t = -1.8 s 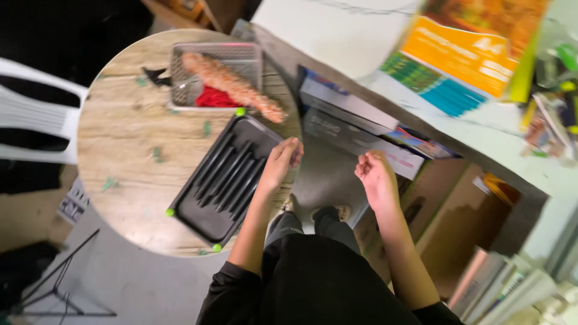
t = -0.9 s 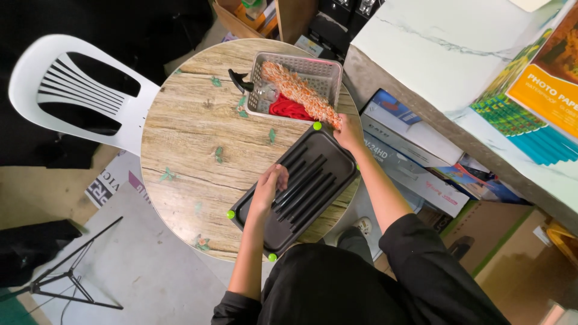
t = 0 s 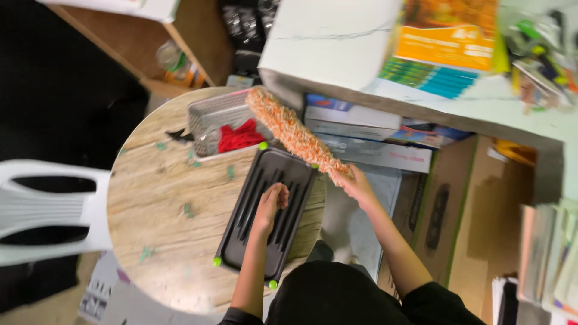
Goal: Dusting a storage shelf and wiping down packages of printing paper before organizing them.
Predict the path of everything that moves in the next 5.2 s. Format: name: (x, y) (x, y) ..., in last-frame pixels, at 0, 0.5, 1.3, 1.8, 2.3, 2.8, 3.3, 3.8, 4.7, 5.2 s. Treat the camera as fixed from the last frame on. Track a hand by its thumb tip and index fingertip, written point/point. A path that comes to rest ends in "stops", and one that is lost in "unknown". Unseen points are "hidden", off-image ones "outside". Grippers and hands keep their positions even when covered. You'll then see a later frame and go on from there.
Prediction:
orange and white fluffy duster: (298, 137) (477, 216) outside hidden hidden hidden outside outside hidden hidden
left hand: (278, 185)/(286, 195) (415, 233)/(419, 223) outside outside outside outside outside outside outside outside
right hand: (334, 172)/(338, 173) (465, 261)/(453, 254) outside outside outside outside outside outside outside outside

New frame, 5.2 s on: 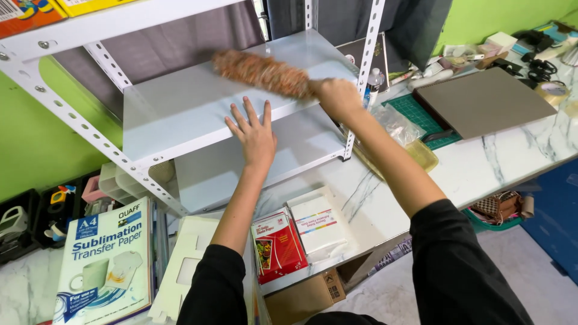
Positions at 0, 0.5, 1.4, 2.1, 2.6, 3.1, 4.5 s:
orange and white fluffy duster: (269, 75) (330, 39) (293, 64) (237, 110) (174, 175) (238, 166) (241, 161)
left hand: (269, 133)/(267, 102) (269, 134)/(265, 101) (268, 133)/(263, 98) (274, 135)/(250, 100) (206, 185)/(167, 170) (196, 214)/(186, 207) (210, 215)/(197, 204)
right hand: (320, 89)/(318, 85) (339, 67)/(340, 68) (320, 93)/(320, 93) (300, 133)/(294, 125) (233, 192)/(223, 181) (269, 189)/(267, 184) (269, 178)/(265, 173)

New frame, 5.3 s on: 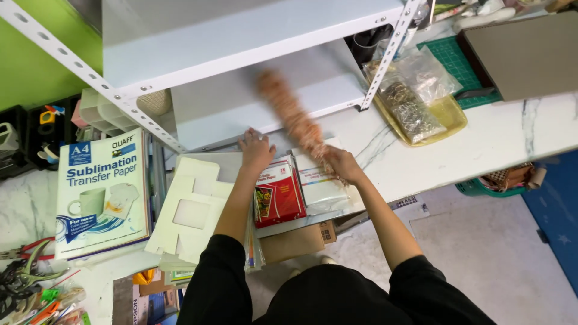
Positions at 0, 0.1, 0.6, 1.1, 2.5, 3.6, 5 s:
orange and white fluffy duster: (294, 117) (289, 135) (306, 106) (352, 71) (289, 129) (370, 154) hidden
left hand: (275, 147)/(265, 138) (273, 147)/(265, 141) (270, 141)/(261, 134) (270, 142)/(263, 139) (237, 202)/(228, 192) (306, 236)/(305, 225) outside
right hand: (332, 151)/(331, 145) (329, 162)/(324, 155) (336, 140)/(333, 134) (350, 101)/(345, 93) (328, 160)/(323, 148) (371, 201)/(376, 176) outside

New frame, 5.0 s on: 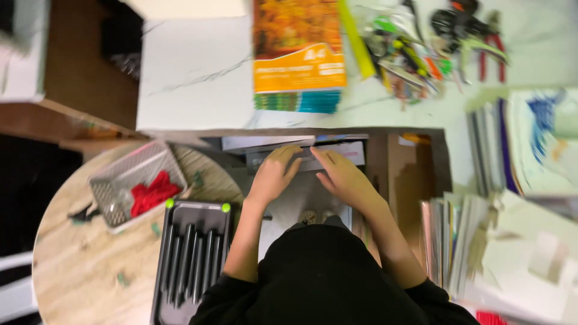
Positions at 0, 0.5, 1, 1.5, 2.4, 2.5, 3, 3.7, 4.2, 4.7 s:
red cloth: (154, 193) (154, 193) (154, 193) (154, 193) (169, 164) (178, 154) (293, 26) (291, 18) outside (321, 57)
left hand: (299, 161)/(299, 150) (217, 203)/(213, 197) (186, 214)/(183, 211) (190, 199)/(186, 194) (165, 153)/(159, 127) (165, 138)/(153, 106) (233, 26)/(228, 4) (268, 52)/(253, 38) (282, 61)/(266, 45) (295, 70)/(277, 46)
right hand: (319, 178)/(313, 149) (250, 204)/(237, 186) (227, 222)/(215, 208) (232, 211)/(223, 196) (198, 189)/(184, 175) (205, 171)/(194, 159) (352, 19)/(358, 5) (276, 45)/(275, 9) (271, 17)/outside (309, 83)/(303, 59)

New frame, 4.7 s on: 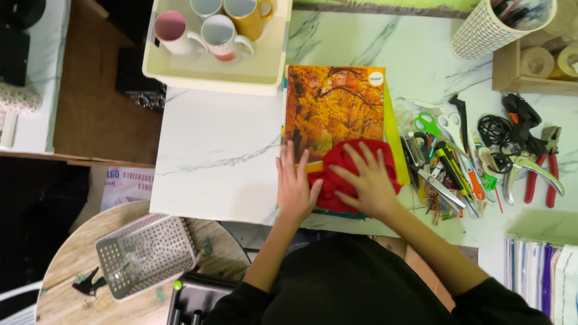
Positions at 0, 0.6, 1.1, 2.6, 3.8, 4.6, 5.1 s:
red cloth: (354, 175) (346, 121) (408, 141) (300, 174) (353, 107) (304, 190) (299, 182)
orange A4 photo paper pack: (335, 125) (335, 125) (335, 125) (321, 130) (311, 144) (231, 157) (185, 185)
left hand: (320, 179)/(302, 151) (331, 178)/(305, 146) (345, 210)/(332, 160) (249, 169)/(270, 159) (267, 173)/(269, 163) (226, 208)/(219, 186) (194, 211)/(201, 191)
right hand: (335, 194)/(332, 166) (322, 139)/(321, 112) (405, 147)/(421, 120) (281, 203)/(272, 181) (334, 108)/(345, 79) (313, 187)/(320, 162) (309, 179)/(312, 155)

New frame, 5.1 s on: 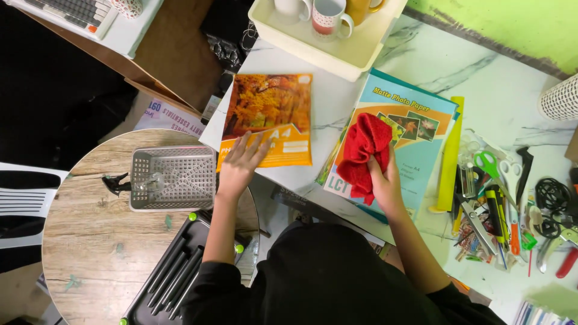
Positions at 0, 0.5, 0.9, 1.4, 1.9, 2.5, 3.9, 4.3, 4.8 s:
red cloth: (364, 155) (362, 158) (360, 172) (385, 97) (370, 138) (377, 87) (407, 140) (478, 134) (364, 173)
orange A4 photo paper pack: (269, 119) (275, 111) (273, 105) stops
light blue matte photo paper pack: (396, 144) (396, 144) (396, 144) (433, 93) (404, 125) (398, 132) (398, 132) (397, 134) (394, 128)
left hand: (250, 154)/(264, 136) (250, 157)/(268, 136) (317, 151)/(320, 137) (348, 177)/(349, 151) (346, 193)/(358, 177) (346, 193)/(359, 179) (343, 187)/(352, 159) (337, 182)/(345, 167) (341, 171)/(342, 160)
right hand: (371, 157)/(378, 136) (370, 157)/(376, 137) (342, 182)/(343, 159) (365, 99)/(379, 72) (377, 147)/(390, 122) (358, 90)/(369, 65) (391, 143)/(401, 121) (490, 134)/(517, 113) (353, 185)/(348, 162)

